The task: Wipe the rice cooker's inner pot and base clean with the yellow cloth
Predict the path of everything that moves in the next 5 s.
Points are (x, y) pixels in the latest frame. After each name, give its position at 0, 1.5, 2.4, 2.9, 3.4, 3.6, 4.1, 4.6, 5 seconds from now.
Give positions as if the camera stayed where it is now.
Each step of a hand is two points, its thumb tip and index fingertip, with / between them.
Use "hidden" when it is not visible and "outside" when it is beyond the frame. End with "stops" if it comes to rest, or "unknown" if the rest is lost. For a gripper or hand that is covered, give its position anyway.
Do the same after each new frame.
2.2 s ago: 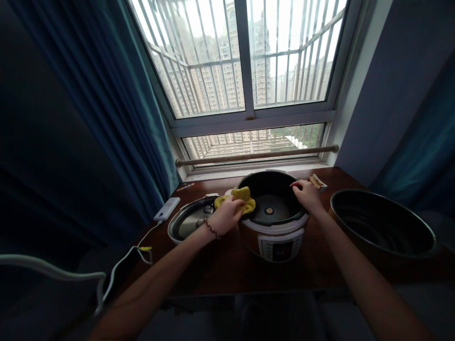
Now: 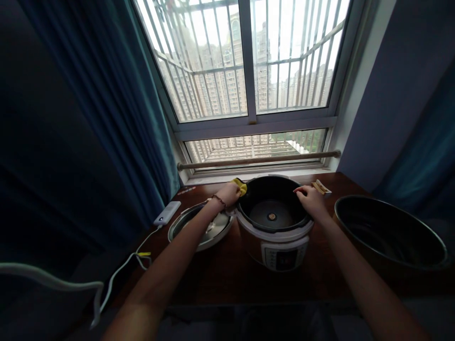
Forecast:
yellow cloth: (240, 187) (250, 221) (295, 220) (312, 224) (283, 188) (276, 188) (285, 192) (294, 197) (301, 214)
left hand: (243, 192)/(241, 195) (254, 235)/(256, 224) (266, 222)/(272, 221) (270, 227)/(267, 233) stops
right hand: (299, 192)/(294, 192) (299, 192)/(294, 191) (285, 232)/(278, 225) (297, 192)/(297, 196) (262, 173)/(264, 170) (254, 175)/(256, 172) (269, 173)/(271, 174) (287, 179)/(286, 178) (306, 192)/(305, 191)

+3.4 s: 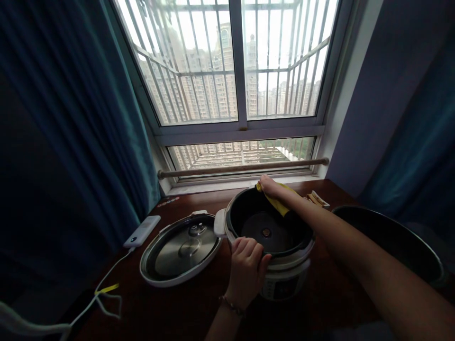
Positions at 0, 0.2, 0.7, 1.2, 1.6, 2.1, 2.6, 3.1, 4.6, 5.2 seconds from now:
yellow cloth: (278, 200) (270, 200) (280, 205) (290, 210) (299, 231) (290, 268) (293, 276) (313, 238) (254, 271) (212, 231)
left hand: (267, 253)/(264, 260) (266, 252)/(264, 260) (267, 252)/(263, 261) (269, 252)/(264, 260) (268, 251)/(264, 259) (266, 250)/(265, 260) (266, 251)/(265, 260) (266, 251)/(265, 259) (239, 287)/(246, 261) (229, 269)/(213, 246)
right hand: (255, 184)/(257, 180) (247, 186)/(248, 182) (263, 184)/(264, 185) (282, 191)/(281, 189) (304, 206)/(303, 204) (300, 249)/(309, 246) (298, 260)/(308, 258) (313, 217)/(310, 208) (268, 272)/(266, 263) (219, 237)/(219, 237)

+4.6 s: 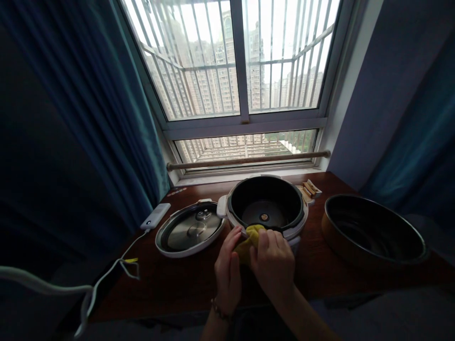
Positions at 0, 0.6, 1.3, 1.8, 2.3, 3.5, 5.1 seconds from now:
yellow cloth: (248, 242) (214, 210) (219, 217) (242, 180) (253, 176) (219, 199) (269, 231)
left hand: (235, 251)/(241, 233) (228, 241)/(214, 221) (227, 201)/(231, 200) (244, 180)/(244, 182) (255, 176)/(254, 176) (224, 210)/(229, 208) (260, 253)/(265, 237)
right hand: (260, 243)/(259, 236) (220, 216)/(220, 216) (283, 218)/(280, 219) (284, 218)/(280, 220) (285, 218)/(280, 220) (285, 218)/(281, 221) (267, 249)/(266, 226)

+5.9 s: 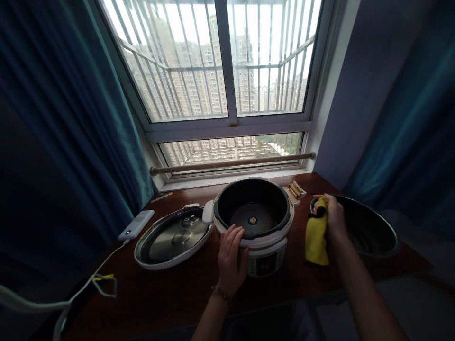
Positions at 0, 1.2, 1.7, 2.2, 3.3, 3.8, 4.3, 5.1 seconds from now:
yellow cloth: (316, 235) (309, 252) (298, 263) (295, 240) (299, 252) stops
dark inner pot: (359, 229) (359, 229) (359, 229) (359, 229) (357, 231) (410, 209) (267, 176) (252, 193)
left hand: (244, 248)/(244, 233) (243, 259)/(242, 239) (290, 296)/(293, 275) (295, 317)/(294, 305) (326, 234)/(321, 223) (279, 186)/(307, 177) (132, 162)/(199, 156) (150, 192)/(200, 184)
right hand: (324, 195)/(315, 198) (323, 212)/(317, 209) (302, 250)/(308, 243) (298, 259)/(288, 244) (385, 218)/(388, 221) unknown

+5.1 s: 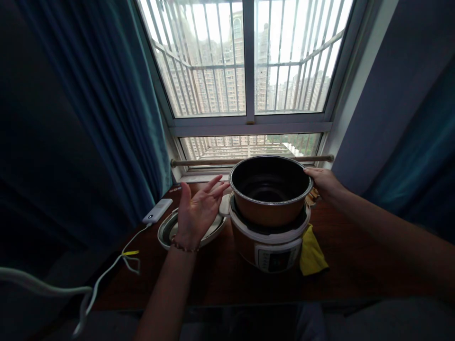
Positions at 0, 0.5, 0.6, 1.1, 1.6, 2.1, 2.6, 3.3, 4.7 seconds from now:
dark inner pot: (271, 189) (269, 198) (269, 199) (268, 201) stops
left hand: (182, 179)/(224, 176) (195, 194)/(229, 189) (197, 195)/(230, 191) (205, 203)/(231, 195) (207, 205)/(234, 198) (217, 208)/(234, 199) (239, 217)/(237, 201) (223, 228)/(222, 210) unknown
right hand: (302, 171)/(299, 170) (297, 185)/(295, 186) (297, 186)/(294, 188) (297, 188)/(292, 189) (297, 191)/(291, 188) (297, 192)/(293, 188) (298, 191)/(293, 188) (303, 192)/(301, 186) (199, 232)/(203, 232)

